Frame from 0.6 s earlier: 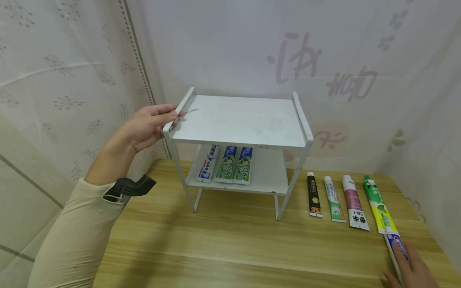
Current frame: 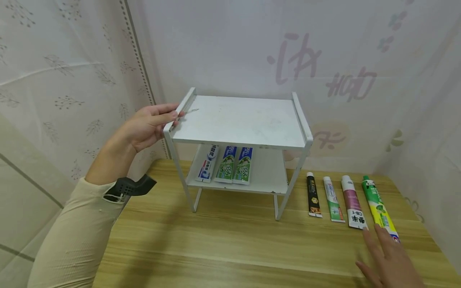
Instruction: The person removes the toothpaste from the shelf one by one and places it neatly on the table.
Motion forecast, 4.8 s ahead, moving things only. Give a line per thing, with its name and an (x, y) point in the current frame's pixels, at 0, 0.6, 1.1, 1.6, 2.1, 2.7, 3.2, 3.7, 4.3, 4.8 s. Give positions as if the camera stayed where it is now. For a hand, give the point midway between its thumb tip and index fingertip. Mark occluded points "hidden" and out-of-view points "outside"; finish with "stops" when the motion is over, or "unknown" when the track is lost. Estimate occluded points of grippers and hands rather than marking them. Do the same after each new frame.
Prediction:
blue and green Crest toothpaste tube: (243, 164) (243, 164) (243, 164) (243, 164) (243, 164) (243, 164) (243, 164) (247, 153) stops
right hand: (353, 245) (317, 236) (287, 225) (259, 211) (241, 183) (232, 171) (232, 172) (234, 166) (234, 163) (237, 166)

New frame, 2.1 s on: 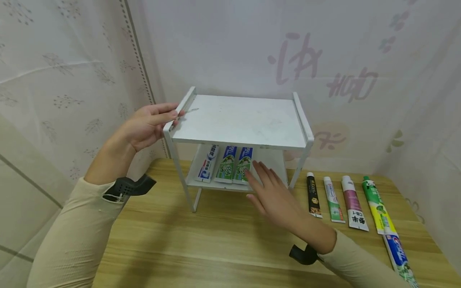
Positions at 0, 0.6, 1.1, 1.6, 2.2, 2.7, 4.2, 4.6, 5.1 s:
blue and green Crest toothpaste tube: (244, 163) (244, 163) (244, 163) (247, 156) (247, 156) (248, 156) (265, 188) (280, 198) (297, 217)
right hand: (241, 184) (232, 172) (232, 172) (234, 167) (234, 163) (237, 166) (260, 208) (275, 220) (296, 242)

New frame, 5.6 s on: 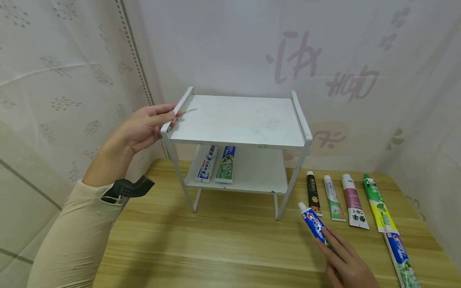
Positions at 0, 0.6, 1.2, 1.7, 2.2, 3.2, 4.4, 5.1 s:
blue and green Crest toothpaste tube: (318, 230) (350, 235) (366, 240) (368, 244) (367, 252) stops
right hand: (317, 252) (344, 251) (361, 252) (362, 255) (356, 262) (347, 241) (278, 229) (236, 207)

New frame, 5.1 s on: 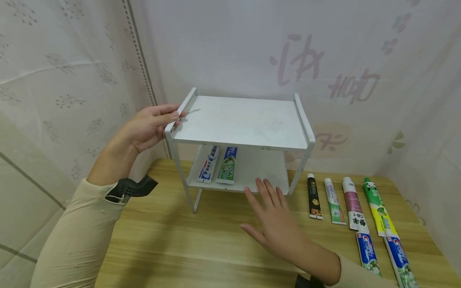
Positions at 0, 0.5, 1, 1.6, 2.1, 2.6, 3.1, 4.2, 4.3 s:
blue and green Crest toothpaste tube: (228, 164) (228, 164) (228, 164) (229, 160) (229, 159) (230, 159) (231, 159) (246, 177) (250, 180)
right hand: (238, 207) (221, 183) (212, 168) (213, 164) (215, 162) (217, 163) (219, 164) (239, 193) (243, 197)

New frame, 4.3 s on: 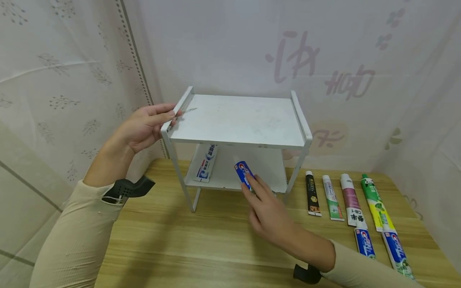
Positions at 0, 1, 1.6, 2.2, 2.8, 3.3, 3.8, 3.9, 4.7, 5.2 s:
blue and green Crest toothpaste tube: (247, 179) (289, 219) (314, 228) (331, 227) (334, 230) (333, 230) (333, 230) (333, 230) (333, 235) (333, 235)
right hand: (241, 196) (286, 239) (310, 249) (322, 242) (324, 241) (323, 242) (321, 243) (320, 244) (319, 233) (301, 231)

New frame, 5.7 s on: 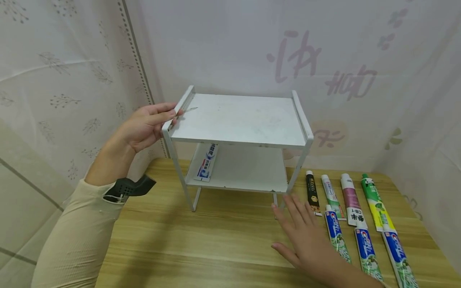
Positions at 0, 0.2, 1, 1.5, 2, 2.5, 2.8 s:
right hand: (267, 224) (250, 219) (207, 182) (196, 165) (191, 165) (199, 165) (199, 163)

